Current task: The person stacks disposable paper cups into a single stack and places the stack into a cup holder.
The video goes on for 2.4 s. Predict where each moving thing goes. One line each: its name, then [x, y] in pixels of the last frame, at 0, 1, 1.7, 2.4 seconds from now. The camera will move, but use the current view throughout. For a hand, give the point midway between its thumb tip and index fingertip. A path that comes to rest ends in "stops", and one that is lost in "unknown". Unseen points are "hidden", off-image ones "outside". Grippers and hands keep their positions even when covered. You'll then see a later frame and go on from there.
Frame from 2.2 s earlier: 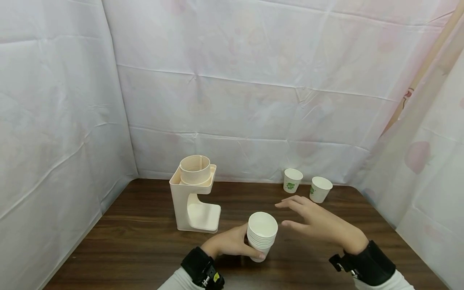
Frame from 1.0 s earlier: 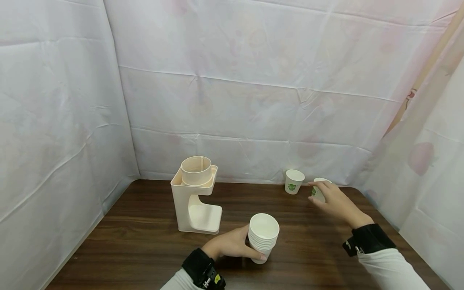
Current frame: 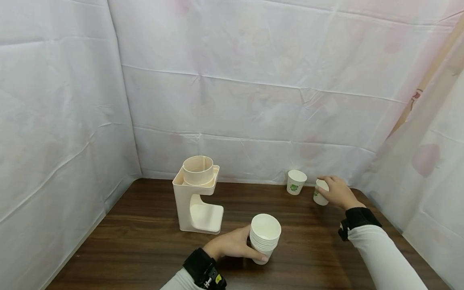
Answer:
white paper cup with green logo: [321, 193] [321, 192] [321, 197] [314, 198]
right hand: [317, 183] [317, 183] [315, 189] [307, 189]

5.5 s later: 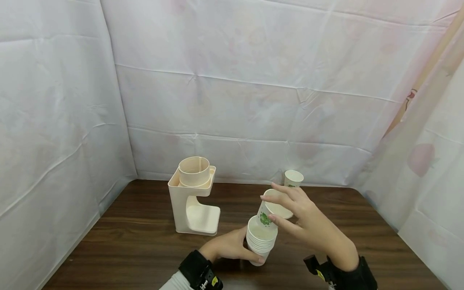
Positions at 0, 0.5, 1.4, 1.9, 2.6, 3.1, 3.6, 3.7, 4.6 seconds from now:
white paper cup with green logo: [273, 209] [269, 216] [262, 227] [261, 230] [261, 231] [262, 230] hidden hidden hidden
right hand: [267, 211] [261, 218] [253, 229] [252, 234] [252, 235] [257, 230] [269, 218] [271, 215] [280, 200]

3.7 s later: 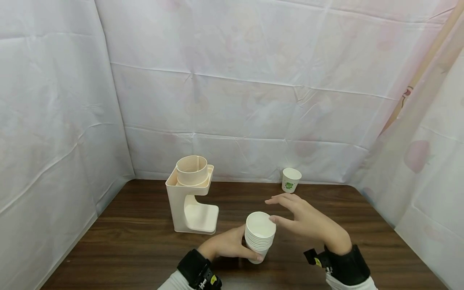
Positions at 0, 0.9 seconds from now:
right hand: [269, 213] [278, 199]

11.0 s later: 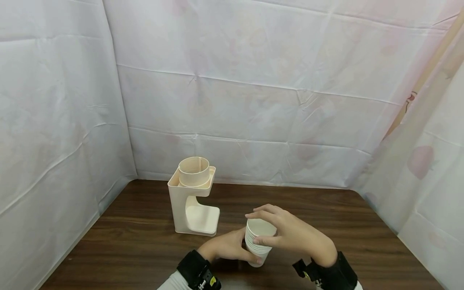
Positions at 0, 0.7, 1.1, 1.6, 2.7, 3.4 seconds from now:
stack of white paper cups: [259, 242] [259, 240] [258, 239] [257, 239] [256, 226] [255, 213]
left hand: [261, 249] [261, 249] [258, 245] [255, 243] [253, 228] [251, 214]
right hand: [250, 232] [253, 230] [261, 239] [258, 247] [258, 229] [258, 218]

